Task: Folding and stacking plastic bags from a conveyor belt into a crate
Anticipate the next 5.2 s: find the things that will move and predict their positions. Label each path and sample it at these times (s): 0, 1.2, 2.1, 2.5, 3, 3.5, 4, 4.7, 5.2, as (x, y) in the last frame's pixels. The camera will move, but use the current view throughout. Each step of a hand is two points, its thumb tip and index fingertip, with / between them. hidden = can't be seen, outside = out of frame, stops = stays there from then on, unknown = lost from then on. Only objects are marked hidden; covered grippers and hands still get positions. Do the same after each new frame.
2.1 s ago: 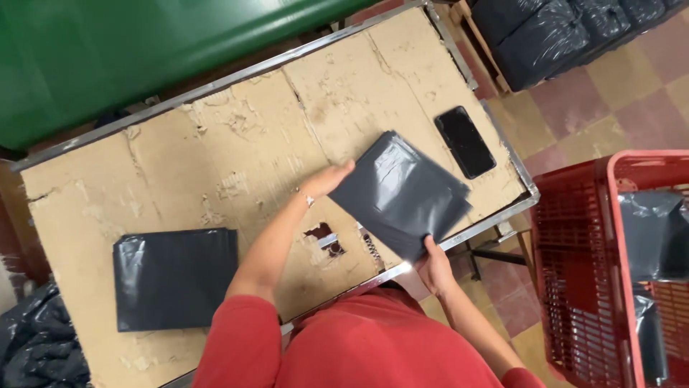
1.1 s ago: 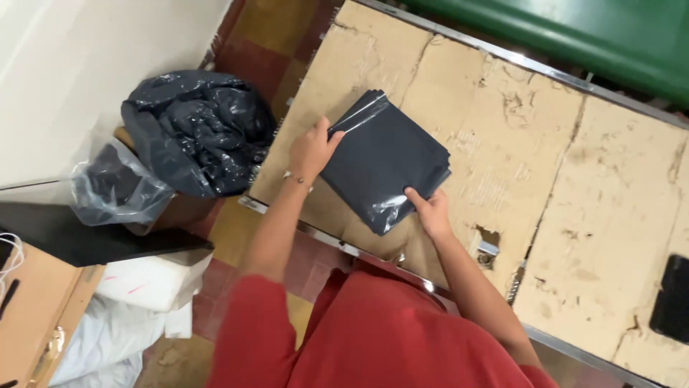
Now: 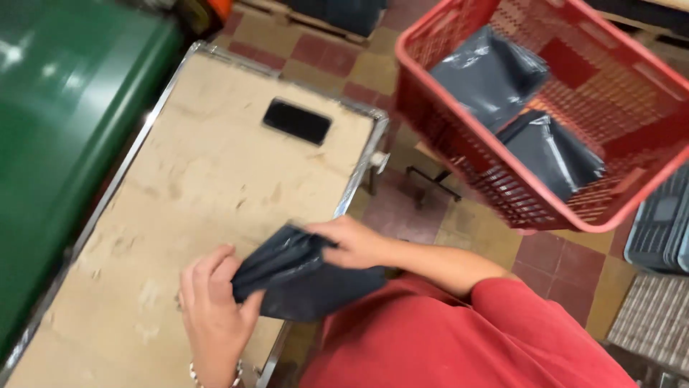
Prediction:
folded black plastic bag: (301, 278) (482, 77) (483, 78) (483, 78) hidden hidden hidden hidden hidden
black plastic bag: hidden hidden hidden hidden outside (34, 137) (185, 157) stops
left hand: (249, 286)/(234, 264) (472, 116)/(460, 112) (420, 172)/(412, 173) (234, 302)/(238, 303) (86, 340)/(106, 330) (22, 354)/(57, 333) outside outside outside
right hand: (318, 247)/(296, 234) (481, 72)/(476, 59) (416, 76)/(415, 65) (267, 209)/(263, 208) (182, 194)/(186, 201) (125, 156)/(133, 165) (198, 272)/(190, 290) (213, 306)/(212, 285) (153, 345)/(133, 344)

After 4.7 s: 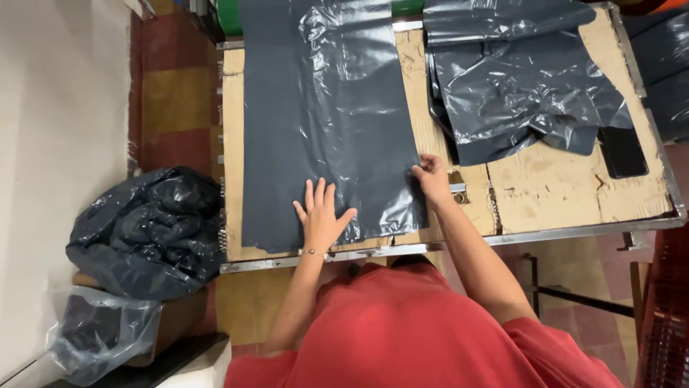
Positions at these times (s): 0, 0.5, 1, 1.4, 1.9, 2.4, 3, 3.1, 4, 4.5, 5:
black plastic bag: (328, 119) (325, 122) (323, 205) (324, 119) (338, 112) (334, 107) (342, 141) (346, 148) (353, 168) (366, 185) (331, 183)
black plastic bag: (522, 81) (522, 81) (522, 81) (522, 81) (522, 81) (522, 81) (522, 81) (522, 81) (522, 81) (522, 81) (507, 59)
left hand: (354, 211)/(334, 186) (340, 236)/(329, 206) (239, 368)/(243, 351) (156, 59)/(217, 64) (262, 104)/(253, 106) (359, 130)/(346, 105) (270, 127)/(265, 136) (256, 126)/(245, 128) (335, 240)/(323, 241) (317, 185)/(312, 180) (416, 121)/(402, 128)
right hand: (411, 165)/(422, 153) (404, 142)/(398, 126) (498, 240)/(483, 229) (440, 83)/(441, 90) (408, 66)/(413, 73) (378, 59)/(393, 46) (427, 148)/(417, 144) (434, 159)/(422, 155) (352, 243)/(337, 215) (413, 210)/(407, 208) (611, 99)/(627, 95)

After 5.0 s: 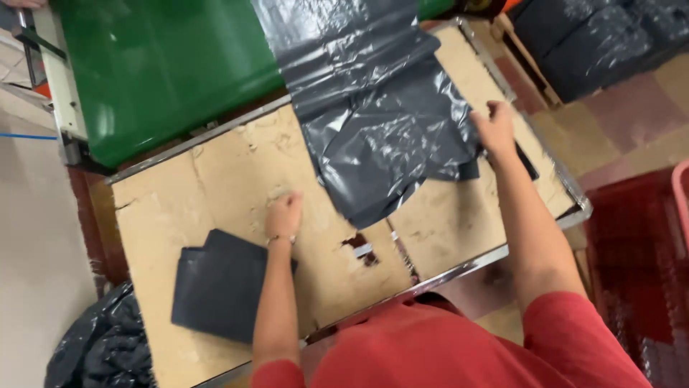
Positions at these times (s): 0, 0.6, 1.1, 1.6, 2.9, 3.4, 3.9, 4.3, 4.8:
black plastic bag: (371, 102) (377, 105) (365, 85) (387, 166) (389, 202) (388, 210) (382, 202) (379, 190) (383, 179)
left hand: (297, 196)/(293, 202) (328, 172)/(322, 170) (343, 165)/(333, 163) (323, 248)/(318, 242) (361, 257)/(355, 253) (353, 314)/(347, 313) (361, 271)/(342, 265) (409, 321)/(398, 278) (350, 300)/(351, 280)
right hand: (471, 113)/(487, 104) (455, 113)/(456, 105) (431, 102)/(436, 95) (487, 177)/(484, 180) (410, 239)/(412, 233) (403, 263)/(405, 256) (453, 213)/(483, 198) (459, 204)/(478, 198) (466, 193)/(464, 168)

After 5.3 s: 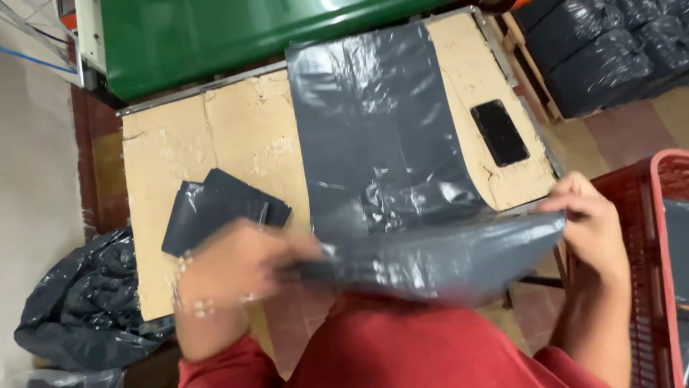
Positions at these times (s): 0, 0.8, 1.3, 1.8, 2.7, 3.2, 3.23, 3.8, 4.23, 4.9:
black plastic bag: (221, 207) (221, 207) (221, 207) (221, 207) (221, 207) (221, 207) (221, 207) (221, 207) (221, 207) (243, 224)
black plastic bag: (388, 172) (378, 116) (376, 113) (383, 155) (386, 165) (403, 178) (405, 179) (442, 171) (463, 176) (370, 207)
left hand: (287, 258)/(310, 239) (360, 125)/(344, 104) (365, 115)/(361, 106) (276, 143)/(298, 136) (320, 215)/(319, 214) (401, 249)/(388, 246) (410, 240)/(395, 236) (399, 158)/(386, 159) (417, 168)/(412, 164) (201, 207)/(200, 205)
right hand: (535, 213)/(536, 204) (418, 78)/(440, 61) (412, 58)/(419, 49) (460, 148)/(454, 133) (463, 197)/(453, 195) (398, 248)/(388, 222) (405, 249)/(394, 227) (464, 215)/(462, 213) (477, 176)/(481, 158) (393, 195)/(401, 191)

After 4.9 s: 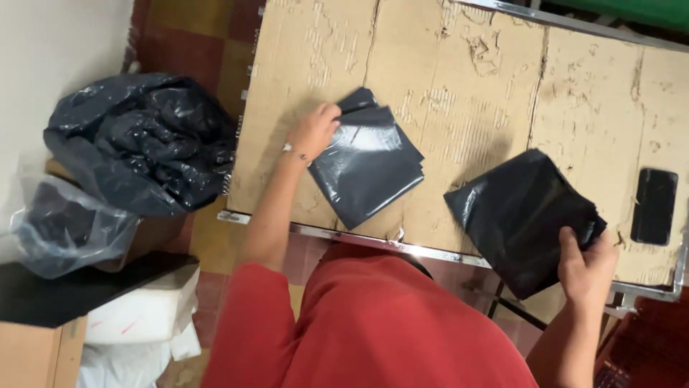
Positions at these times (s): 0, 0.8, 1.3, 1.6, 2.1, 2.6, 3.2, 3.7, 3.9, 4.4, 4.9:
black plastic bag: (364, 160) (364, 161) (373, 179) (528, 228) outside outside hidden hidden hidden hidden hidden
black plastic bag: (524, 222) (368, 151) (382, 179) (551, 242) outside outside hidden hidden hidden hidden hidden
black plastic bag: hidden hidden hidden outside outside outside outside outside (383, 1) (376, 98) (374, 119)
left hand: (335, 121)/(335, 117) (321, 107)/(310, 111) (378, 157)/(382, 137) (555, 235)/(575, 177) outside (553, 268)/(552, 265) (440, 246)/(439, 241) (317, 226)/(322, 226) (346, 196)/(350, 192) (352, 263)/(354, 254) (309, 156)/(302, 162)
right hand: (570, 229)/(576, 227) (412, 164)/(420, 157) (407, 188)/(455, 143) (563, 270)/(554, 247) outside outside (527, 182)/(531, 166) (442, 58)/(447, 55) (410, 79)/(419, 64) (444, 175)/(445, 170) (440, 181)/(451, 172)

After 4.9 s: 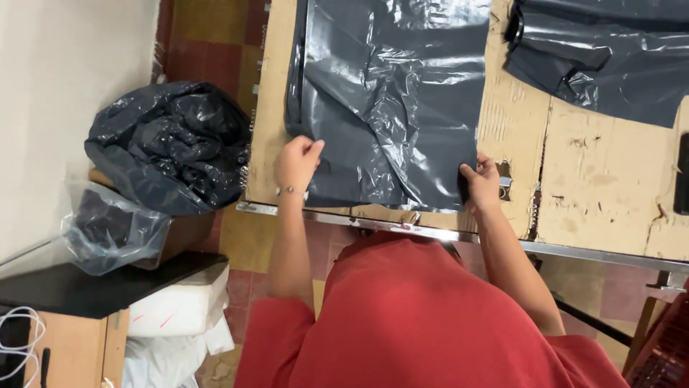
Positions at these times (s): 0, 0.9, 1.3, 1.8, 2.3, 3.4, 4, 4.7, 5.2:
black plastic bag: (388, 106) (388, 79) (411, 92) (408, 125) (387, 81) (394, 108) (381, 124) (387, 149) (392, 134)
left hand: (323, 145)/(316, 151) (282, 118)/(280, 121) (279, 157)/(269, 127) (259, 136)/(282, 138) (312, 118)/(305, 120) (285, 26)/(333, 44) (393, 90)/(383, 55) (387, 181)/(378, 183) (353, 119)/(346, 114)
right hand: (459, 163)/(470, 153) (456, 108)/(461, 83) (523, 159)/(530, 144) (621, 117)/(570, 109) outside (476, 59)/(478, 51) (393, 80)/(395, 50) (387, 218)/(377, 197) (458, 161)/(446, 166)

